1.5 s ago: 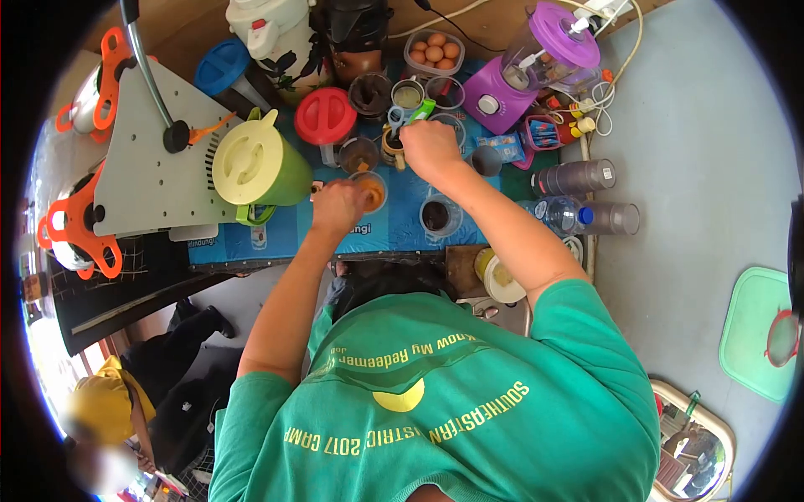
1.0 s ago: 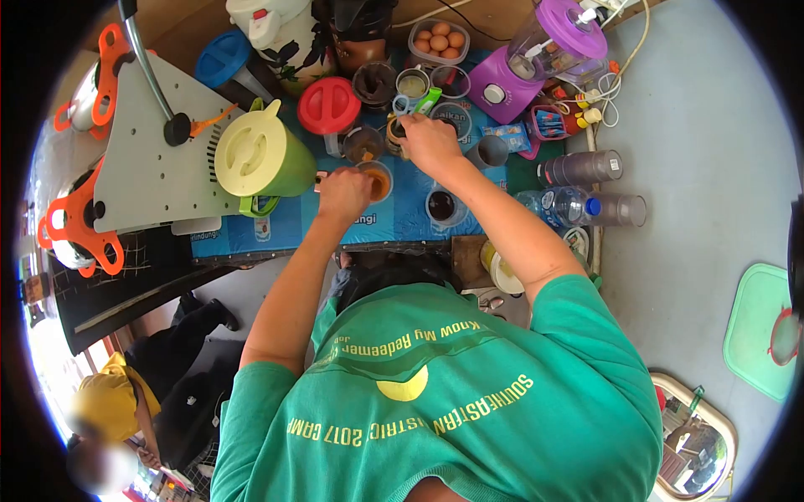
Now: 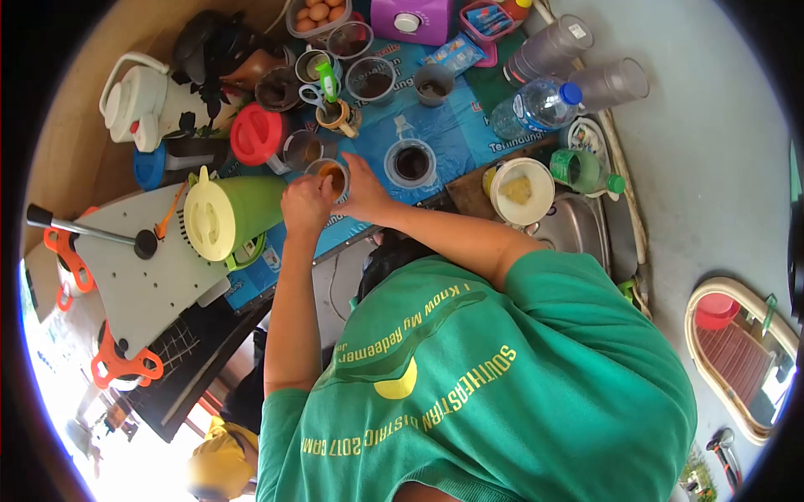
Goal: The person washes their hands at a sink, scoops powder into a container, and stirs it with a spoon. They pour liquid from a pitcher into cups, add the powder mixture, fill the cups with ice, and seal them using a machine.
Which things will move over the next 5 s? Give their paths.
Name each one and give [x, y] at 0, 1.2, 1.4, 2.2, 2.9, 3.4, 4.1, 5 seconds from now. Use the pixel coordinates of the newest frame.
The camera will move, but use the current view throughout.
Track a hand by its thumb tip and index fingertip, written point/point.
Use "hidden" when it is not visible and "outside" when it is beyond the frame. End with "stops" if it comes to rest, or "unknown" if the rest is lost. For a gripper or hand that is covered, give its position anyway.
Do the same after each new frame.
clear plastic cup of orange-brown drink: [329, 178] [331, 180] [331, 180] [329, 179] [381, 244] [483, 415] [463, 481] [465, 478]
red ice bucket lid: hidden hidden hidden hidden [584, 385] [584, 385] [562, 423] [543, 455]
metal spoon: hidden hidden hidden [308, 213] [327, 125] hidden hidden hidden
left hand: [325, 173]/[318, 180] [324, 168]/[318, 178] [325, 168]/[317, 178] [307, 218]/[300, 221] [325, 129]/[312, 120] [534, 318]/[550, 300] [601, 457]/[604, 453] [566, 468]/[578, 454]
right hand: [331, 205]/[346, 148] [330, 200]/[331, 155] [330, 199]/[331, 155] [330, 198]/[329, 154] [369, 265]/[392, 227] [467, 423]/[504, 419] [464, 483]/[472, 484] [479, 479]/[470, 484]

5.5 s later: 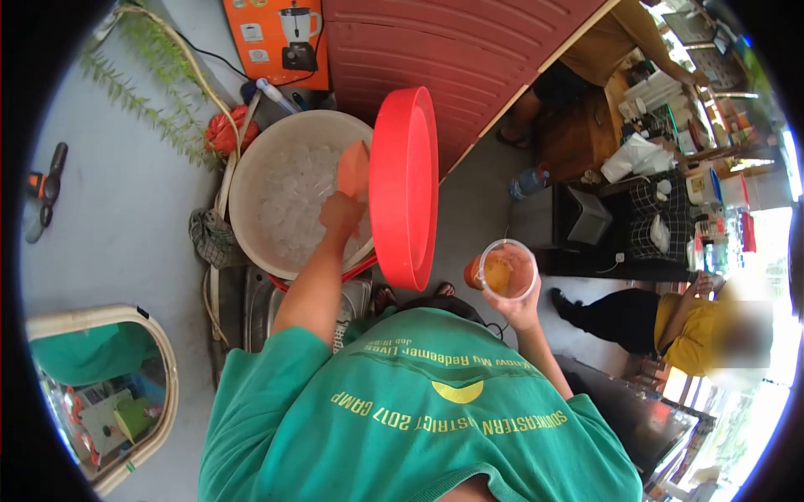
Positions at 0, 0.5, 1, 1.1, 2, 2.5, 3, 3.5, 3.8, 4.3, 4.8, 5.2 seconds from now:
clear plastic cup of orange-brown drink: [504, 271] [510, 283] [345, 285] [334, 275] [329, 225] [325, 216] [325, 216] [325, 214] [330, 220] [334, 222] stops
orange ice scoop: [353, 171] [280, 203] [320, 190] [324, 191] [311, 166] [285, 207] [279, 209] [280, 195] [295, 189] [329, 175] [300, 199] [297, 215]
left hand: [352, 202]/[340, 203] [260, 208]/[259, 209] [294, 190]/[292, 191] [297, 194]/[296, 194] [280, 166]/[279, 165] [243, 186]/[245, 187] [244, 178]/[242, 182] [242, 161]/[241, 164] [268, 181]/[265, 187] [297, 191]/[298, 185] [257, 171]/[258, 174] [252, 185]/[251, 189]
right hand: [485, 293]/[506, 246] [502, 321]/[499, 242] [343, 328]/[337, 247] [329, 315]/[328, 240] [309, 240]/[339, 199] [310, 229]/[338, 192] [306, 227]/[333, 192] [307, 226]/[338, 192] [313, 230]/[346, 195] stops

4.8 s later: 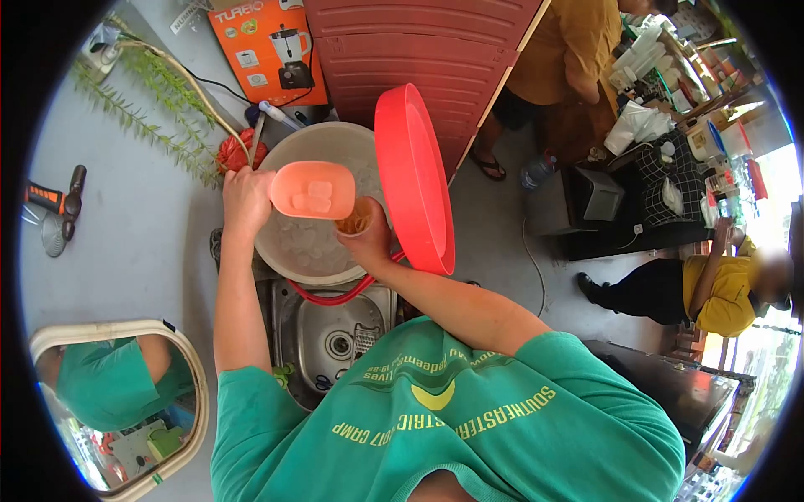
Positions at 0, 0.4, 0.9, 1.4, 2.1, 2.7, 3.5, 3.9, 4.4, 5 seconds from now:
clear plastic cup of orange-brown drink: [354, 218] [355, 221] [354, 222] [349, 223] [333, 248] [670, 382] [633, 482] [623, 484] [592, 474] hidden
orange ice scoop: [313, 191] [312, 205] [315, 208] [314, 205] [355, 191] hidden hidden hidden hidden hidden
left hand: [270, 181]/[271, 183] [267, 194]/[267, 198] [268, 202]/[268, 205] [272, 209]/[274, 207] [282, 187]/[267, 170] [651, 414]/[711, 360] [629, 479]/[638, 489] [620, 479]/[624, 494] [588, 470]/[594, 484] outside
right hand: [333, 229]/[361, 194] [332, 233]/[357, 194] [332, 236]/[356, 197] [331, 237]/[352, 198] [319, 282]/[338, 211] [642, 376]/[683, 357] [576, 466]/[569, 466] [581, 452]/[577, 454] [585, 442]/[579, 443] [573, 470]/[572, 472]

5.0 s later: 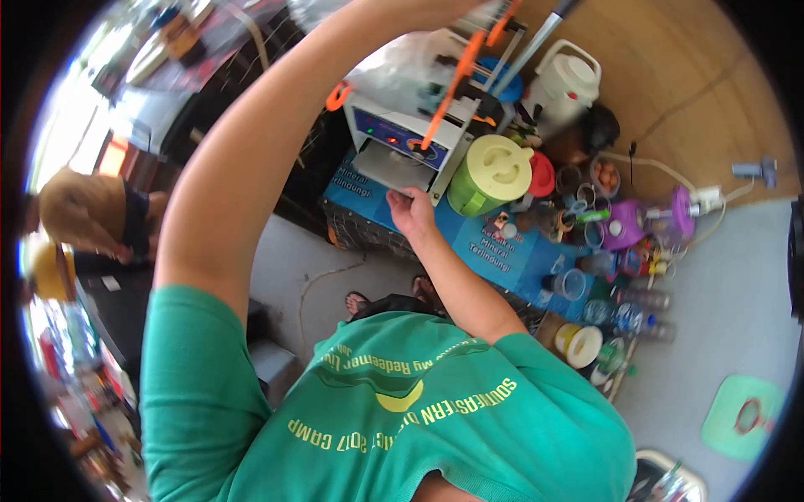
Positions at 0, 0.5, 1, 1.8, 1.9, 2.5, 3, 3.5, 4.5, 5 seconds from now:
sliding metal cup tray of the sealer: [393, 168] [317, 213] [317, 213] [317, 213] [317, 213] [317, 213] [317, 213] [317, 213] [392, 175] [388, 196]
sealer lever with black grip: [538, 41] [538, 41] [538, 41] [538, 41] [538, 41] [492, 155] [488, 132] [542, 41] stops
sealing film roll with orange ends: [462, 10] [462, 10] [452, 4] outside [469, 1] stops
left hand: outside [488, 70]/[442, 50] [445, 110]/[433, 63] [469, 62]/[439, 51] [468, 65]/[432, 56] [463, 56]/[440, 36] [465, 51]/[446, 23] [469, 54]/[446, 25] [451, 98]/[440, 43] [396, 194]/[397, 167]
right hand: [403, 186]/[405, 178] [399, 196]/[395, 180] outside outside outside [459, 182]/[462, 190] [468, 157]/[475, 173] outside [385, 198]/[388, 195] [363, 238]/[370, 230]

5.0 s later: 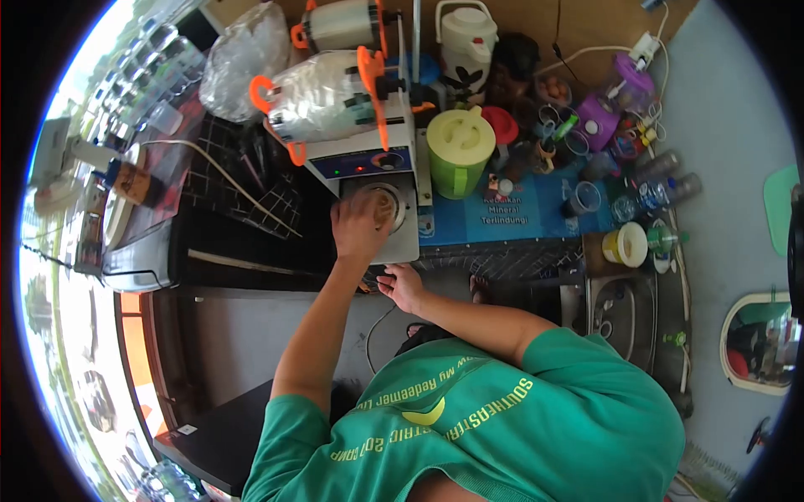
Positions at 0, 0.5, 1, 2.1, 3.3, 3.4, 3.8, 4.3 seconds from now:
clear plastic cup of orange-brown drink: [381, 208] [395, 200] [542, 205] [569, 171] hidden hidden hidden hidden
clear plastic cup of dark drink: [583, 198] [583, 198] [584, 201] [525, 90] [554, 206] [550, 333] outside outside
orange ice scoop: hidden hidden hidden hidden hidden hidden [647, 496] [615, 455]
left hand: [388, 210]/[374, 187] [405, 207]/[391, 188] [546, 213]/[543, 193] [520, 30]/[495, 18] [567, 459]/[554, 461] outside [660, 495]/[651, 499] [635, 441]/[636, 442]
right hand: [385, 266]/[388, 256] [419, 280]/[417, 277] [572, 211]/[594, 208] [518, 100]/[526, 79] [558, 228]/[517, 226] [560, 352]/[514, 360] outside outside

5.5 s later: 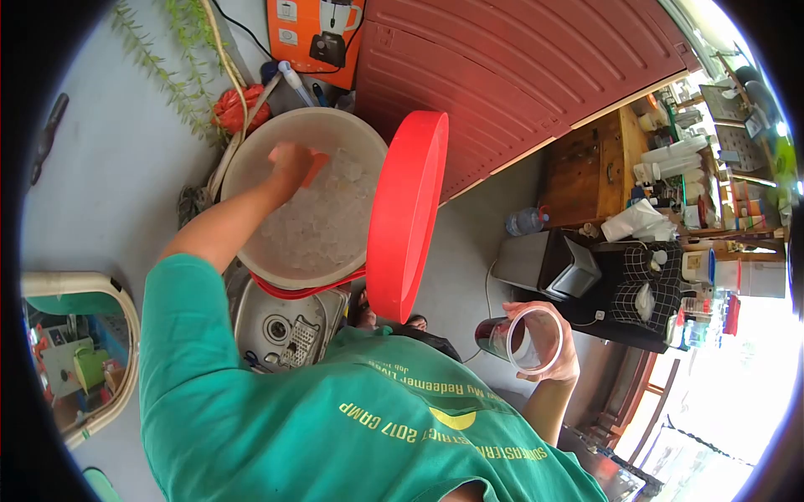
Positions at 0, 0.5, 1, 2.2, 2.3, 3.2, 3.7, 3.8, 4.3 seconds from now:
clear plastic cup of dark drink: [520, 339] [510, 340] [500, 352] [283, 179] [279, 168] [275, 155] [321, 150] [319, 156] [315, 194]
orange ice scoop: [314, 168] [324, 182] [342, 186] [221, 171] [216, 163] [176, 99] [319, 209] [318, 206] [293, 183]
left hand: [301, 156]/[297, 159] [295, 168]/[298, 168] [302, 186]/[313, 183] [162, 190]/[165, 181] [153, 184]/[160, 175] [121, 121]/[128, 117] [290, 203]/[291, 202] [285, 203]/[286, 201] [266, 190]/[275, 185]
right hand: [517, 378]/[519, 308] [509, 383]/[511, 308] [490, 405]/[496, 311] [260, 206]/[290, 150] [261, 196]/[288, 141] [250, 172]/[287, 117] [286, 172]/[329, 106] [286, 180]/[324, 111] [287, 219]/[316, 147]

